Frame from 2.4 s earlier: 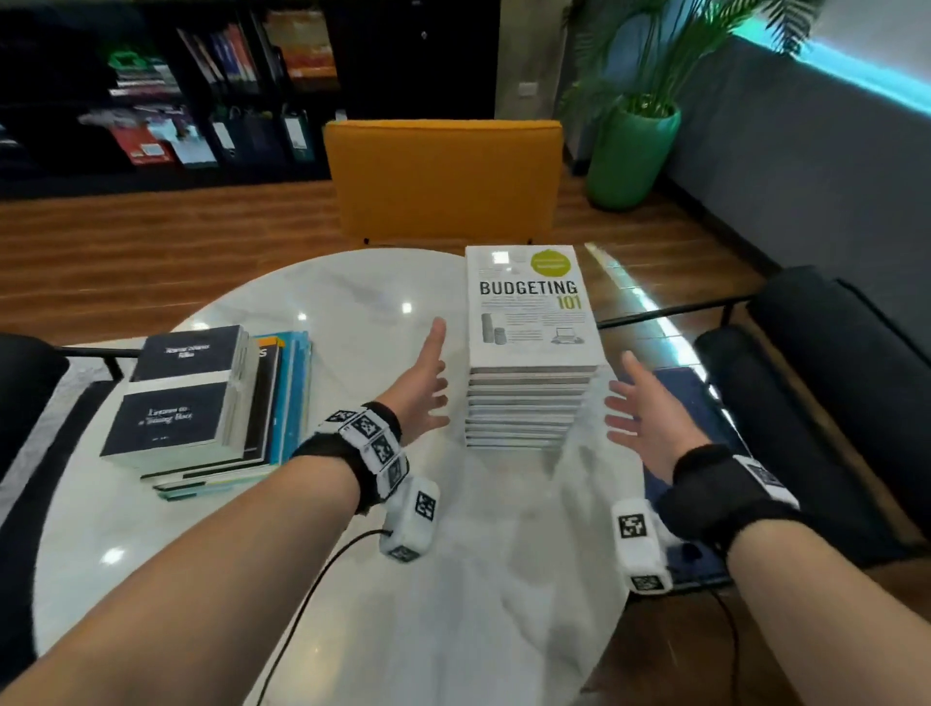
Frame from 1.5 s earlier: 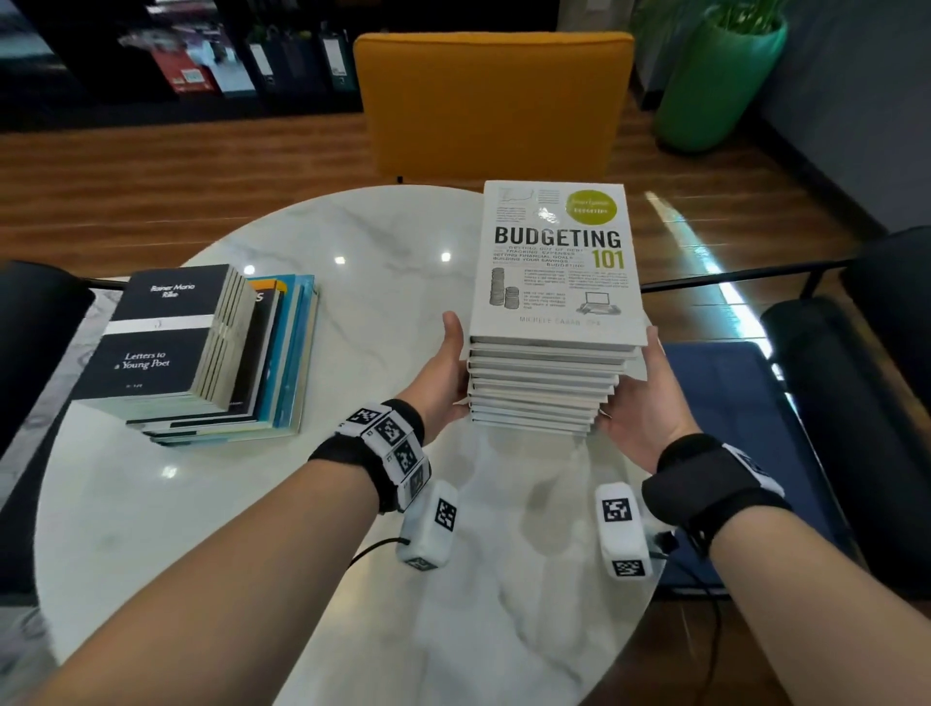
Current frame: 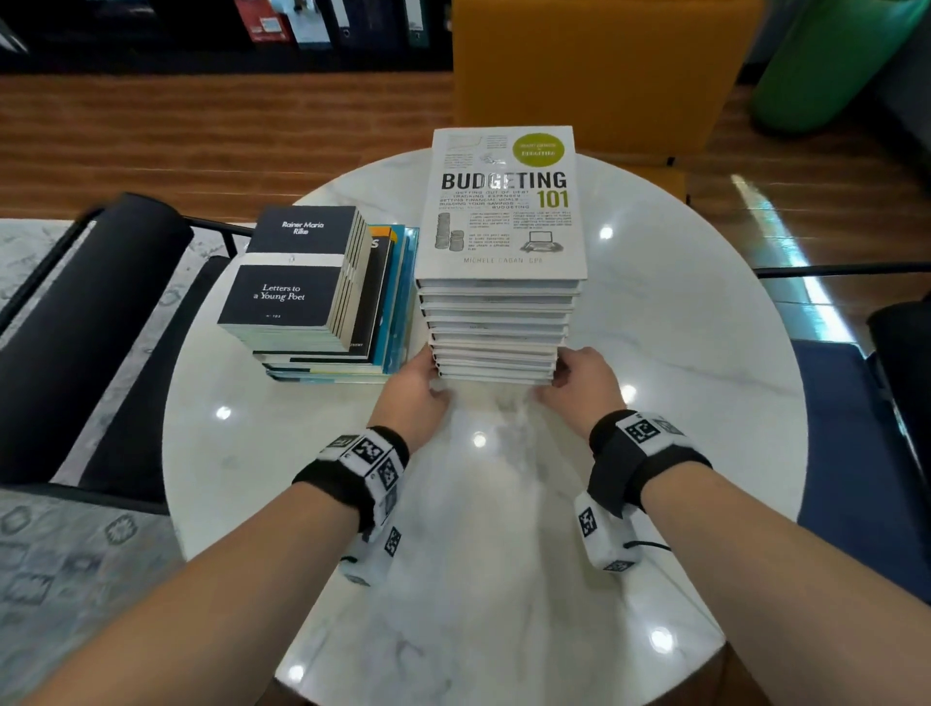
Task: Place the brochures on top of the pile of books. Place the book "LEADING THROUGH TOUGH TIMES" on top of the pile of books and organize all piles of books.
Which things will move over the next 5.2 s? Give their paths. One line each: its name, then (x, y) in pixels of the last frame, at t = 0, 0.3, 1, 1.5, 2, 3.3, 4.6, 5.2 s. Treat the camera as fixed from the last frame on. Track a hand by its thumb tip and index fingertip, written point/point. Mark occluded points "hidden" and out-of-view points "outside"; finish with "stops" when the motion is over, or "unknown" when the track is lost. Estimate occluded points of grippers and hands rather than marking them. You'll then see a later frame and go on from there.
stack of white Budgeting 101 books: (499, 259) (501, 257) (510, 259) (524, 254) stops
left hand: (447, 393)/(449, 361) (447, 377)/(437, 369) (436, 367)/(438, 368) (283, 393)/(295, 400) unknown
right hand: (539, 388)/(537, 372) (538, 379)/(544, 381) (546, 374)/(541, 379) (425, 454)/(428, 472) unknown

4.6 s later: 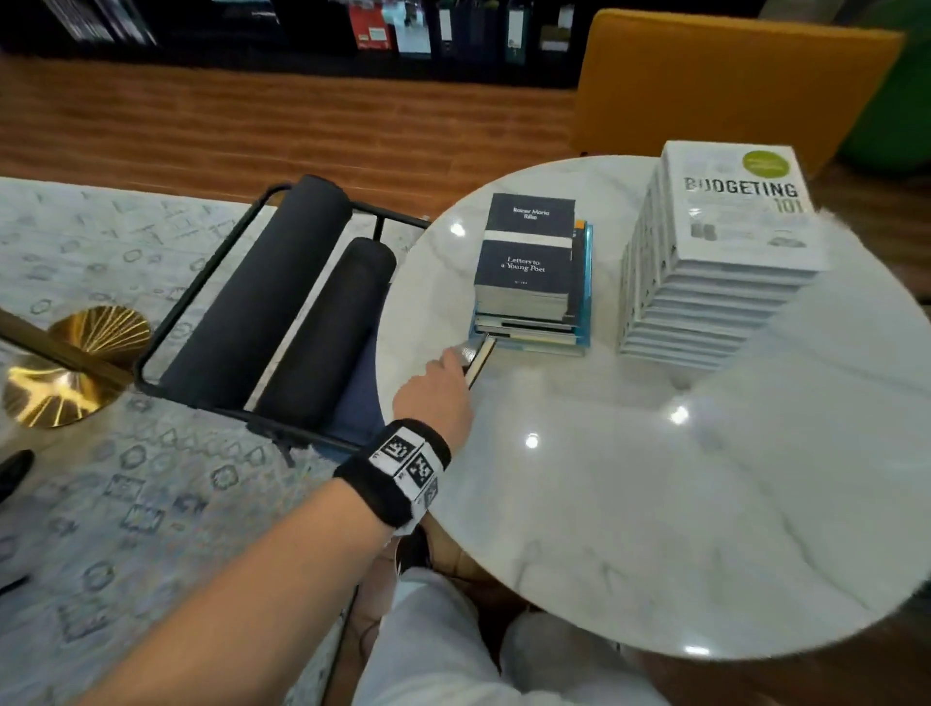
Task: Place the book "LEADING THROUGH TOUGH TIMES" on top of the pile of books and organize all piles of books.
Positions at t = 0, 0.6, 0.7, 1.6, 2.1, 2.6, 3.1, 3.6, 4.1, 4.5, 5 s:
black Leading in Tough Times book: hidden hidden (453, 426) (459, 453) (459, 453) (459, 453) (459, 453) (457, 497) (478, 365) (528, 321) (535, 326)
bundle of navy Letters to a Young Poet booklets: (527, 252) (527, 252) (527, 252) (528, 252) (512, 264) (454, 371) (444, 412) (444, 423) (471, 271) (530, 232) (536, 237)

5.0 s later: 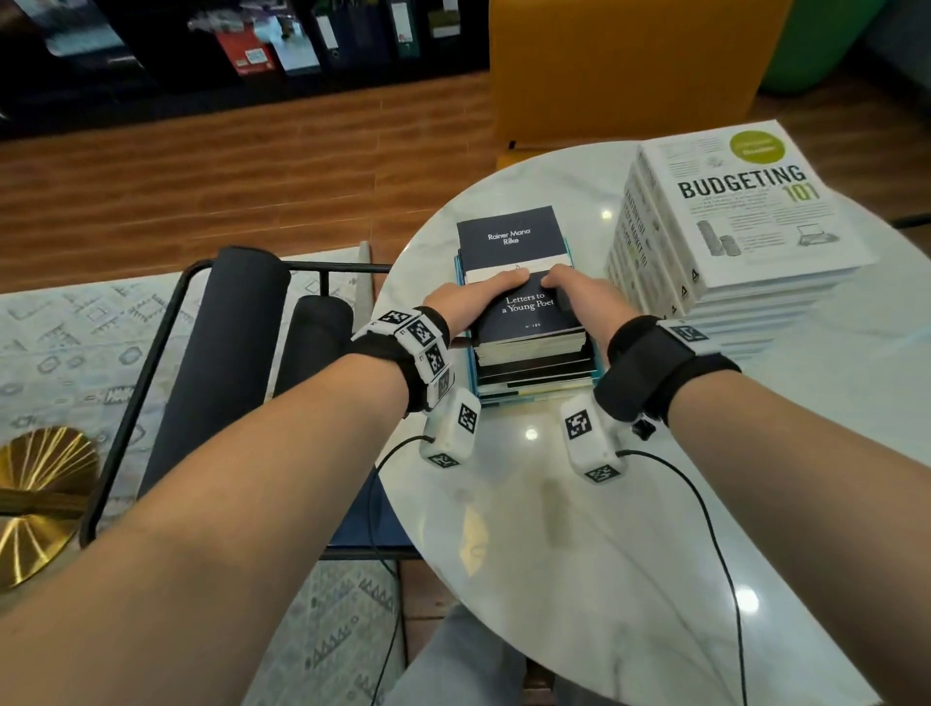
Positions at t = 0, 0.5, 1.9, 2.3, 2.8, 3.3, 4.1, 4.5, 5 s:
left hand: (533, 268)/(499, 293) (478, 380)/(482, 334) (500, 375)/(482, 345) (497, 377)/(483, 347) (501, 355)/(490, 314) (513, 374)/(491, 324) (499, 440)/(467, 419) (680, 383)/(628, 338) (694, 392)/(663, 328)
right hand: (536, 268)/(552, 287) (580, 372)/(582, 330) (565, 362)/(579, 328) (575, 367)/(578, 331) (578, 339)/(584, 319) (597, 350)/(591, 318) (648, 417)/(643, 385) (783, 324)/(764, 325) (796, 265)/(724, 279)

